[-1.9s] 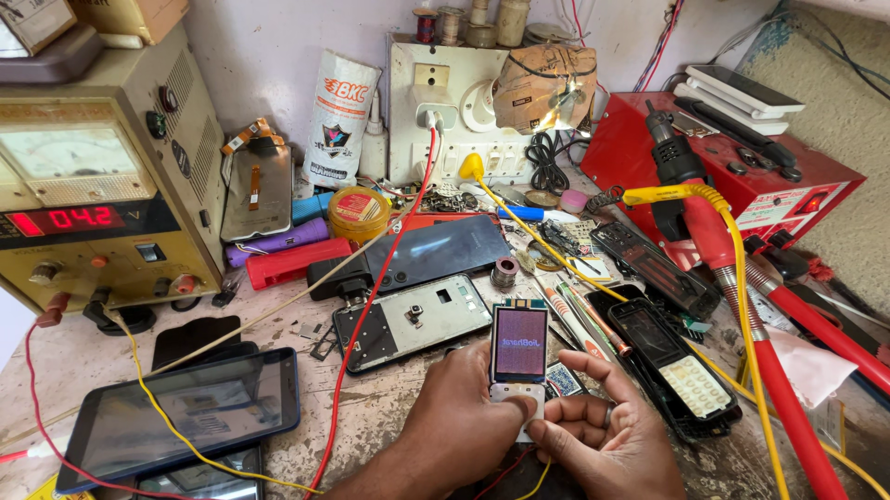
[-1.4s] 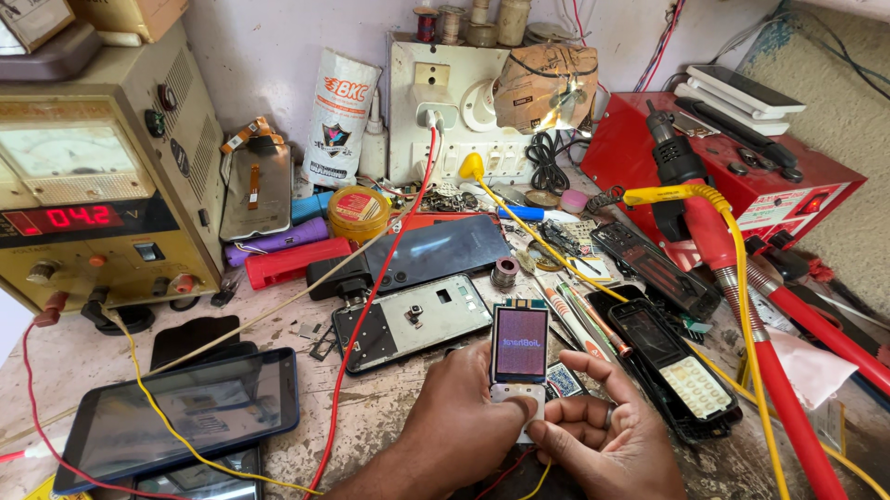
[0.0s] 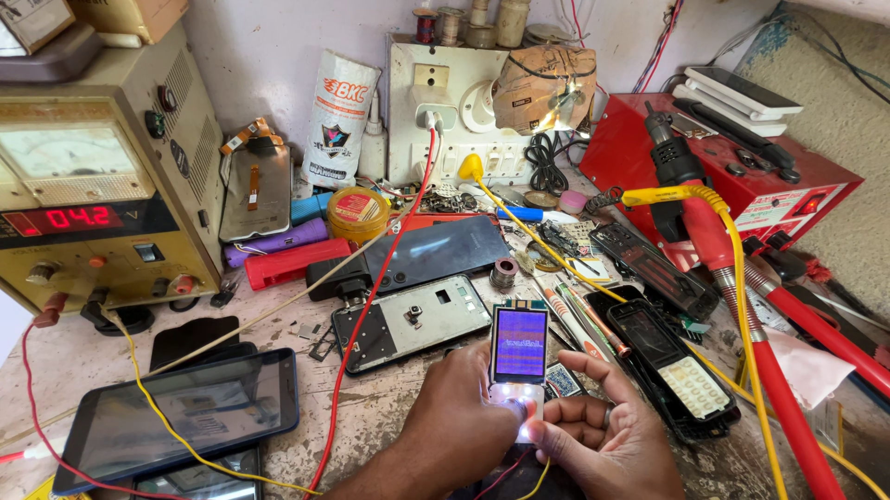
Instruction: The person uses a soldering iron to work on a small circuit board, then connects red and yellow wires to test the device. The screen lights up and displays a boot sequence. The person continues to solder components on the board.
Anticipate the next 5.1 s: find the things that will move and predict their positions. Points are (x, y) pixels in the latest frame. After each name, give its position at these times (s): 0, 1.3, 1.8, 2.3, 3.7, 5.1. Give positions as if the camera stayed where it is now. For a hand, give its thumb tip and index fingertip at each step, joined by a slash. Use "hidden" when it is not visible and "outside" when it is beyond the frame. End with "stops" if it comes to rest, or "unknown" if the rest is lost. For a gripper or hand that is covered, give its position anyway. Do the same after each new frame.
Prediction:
yellow power supply lead: (202, 458) (201, 459) (201, 460) (202, 459) (205, 458) (226, 473)
red power supply lead: (76, 472) (76, 473) (77, 474) (78, 473) (81, 472) (119, 499)

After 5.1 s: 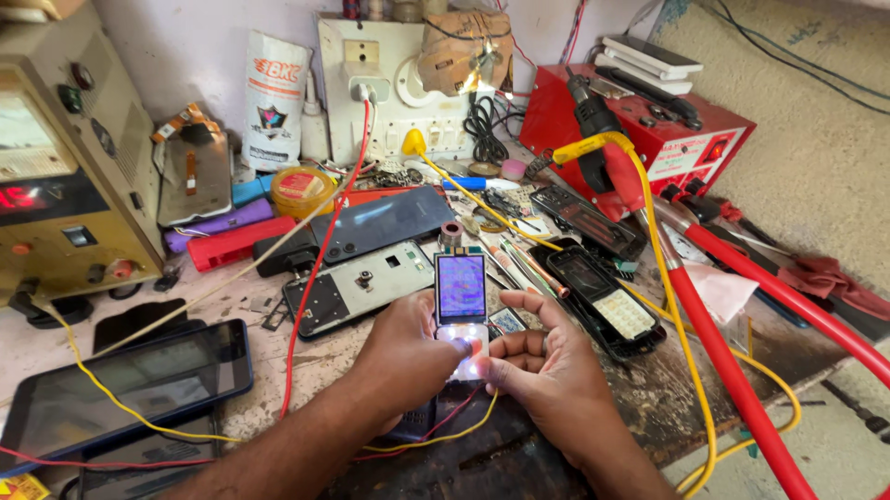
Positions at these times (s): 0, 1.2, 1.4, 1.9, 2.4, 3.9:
yellow power supply lead: (174, 433) (161, 429) stops
red power supply lead: (56, 465) (34, 464) stops

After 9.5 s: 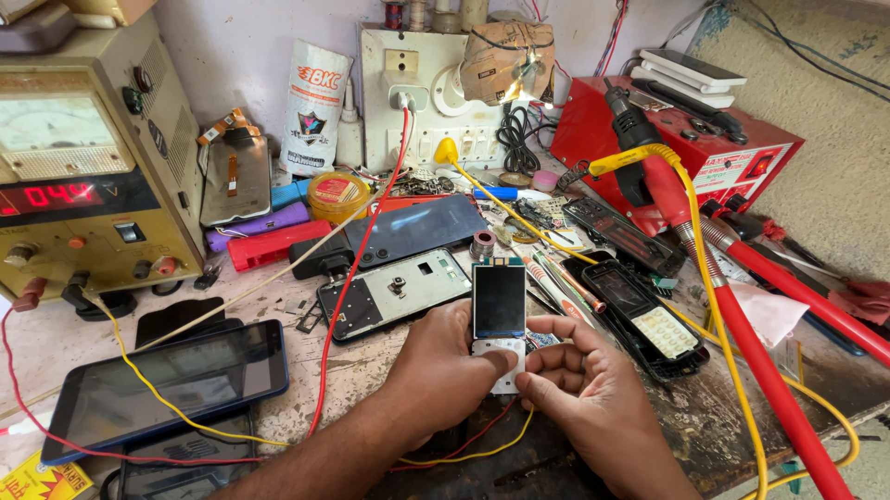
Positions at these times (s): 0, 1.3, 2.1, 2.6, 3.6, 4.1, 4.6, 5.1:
phone circuit board with small screen: (499, 329) (465, 319) (433, 305) (428, 300) (512, 353) (587, 364) (545, 356) (503, 363)
black tweezers: hidden (592, 301) (592, 301) (592, 301) hidden hidden hidden (608, 339)
yellow power supply lead: (200, 428) (205, 418) (163, 420) stops
red power supply lead: (81, 450) (89, 473) (73, 481) (62, 485) stops
left hand: (511, 359)/(514, 339) (520, 333)/(499, 298) (402, 243)/(469, 264) (385, 242)/(453, 249) (511, 324)/(542, 330) (550, 377)/(538, 328) (528, 423)/(511, 343) (483, 409)/(467, 351)
right hand: (521, 381)/(524, 331) (512, 388)/(508, 378) (502, 402)/(501, 404) (467, 447)/(480, 391) (499, 422)/(540, 331) (555, 409)/(581, 323) (536, 403)/(533, 344) (611, 350)/(621, 344)

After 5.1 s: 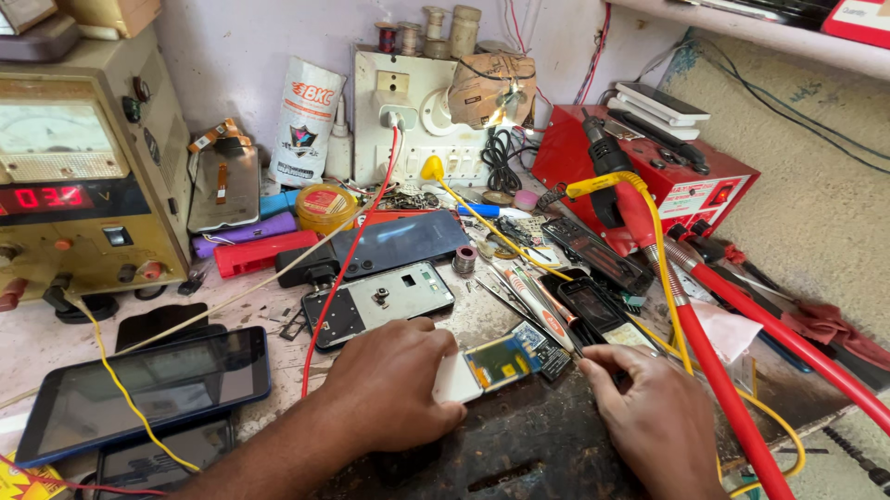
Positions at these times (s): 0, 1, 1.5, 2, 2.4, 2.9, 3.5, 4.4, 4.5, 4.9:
yellow soldering iron: (590, 185) (590, 185) (590, 185) (583, 181) (678, 245) (610, 290) (610, 271) (641, 292) (665, 327) (653, 366)
black tweezers: (577, 347) (527, 238) (433, 282) (426, 284) (430, 300) (422, 298) (420, 291) (424, 291) (424, 294) (437, 305)
left hand: (459, 413)/(445, 358) (468, 341)/(469, 293) (467, 319)/(456, 304) (456, 299)/(451, 296) (463, 313)/(449, 319) (453, 311)/(436, 316) (449, 308)/(437, 309) (452, 308)/(440, 309) (455, 312)/(440, 314) (466, 317)/(441, 326)
right hand: (581, 359)/(590, 354) (529, 268)/(537, 278) (542, 261)/(534, 252) (560, 183)/(573, 179) (688, 235)/(680, 239) (605, 281)/(609, 278) (617, 259)/(616, 259) (665, 281)/(656, 282) (704, 303)/(682, 322) (671, 340)/(659, 357)

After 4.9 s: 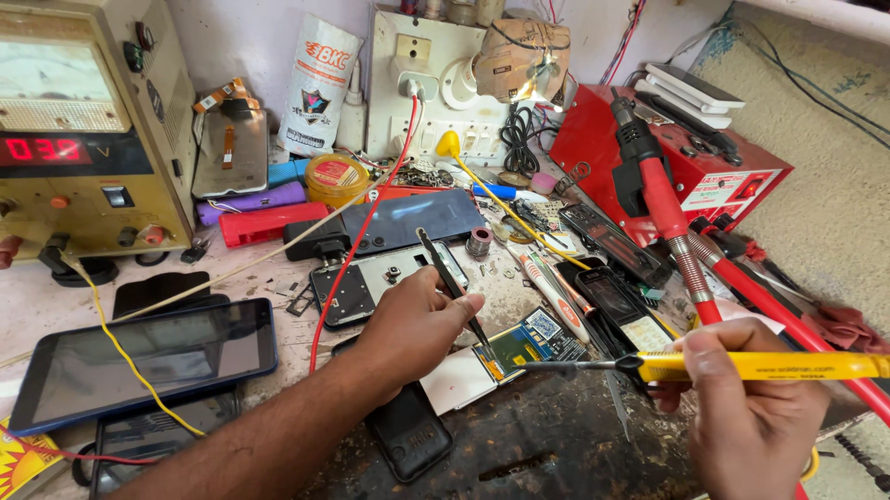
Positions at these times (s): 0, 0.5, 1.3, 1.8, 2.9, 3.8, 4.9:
yellow soldering iron: (688, 365) (669, 374) (671, 380) (653, 373) (642, 370) (627, 345) (638, 356)
right hand: (699, 336)/(684, 353) (672, 348)/(663, 364) (669, 355)/(664, 368) (646, 353)/(648, 361) (637, 348)/(638, 355) (621, 320)/(624, 338) (636, 332)/(634, 343)

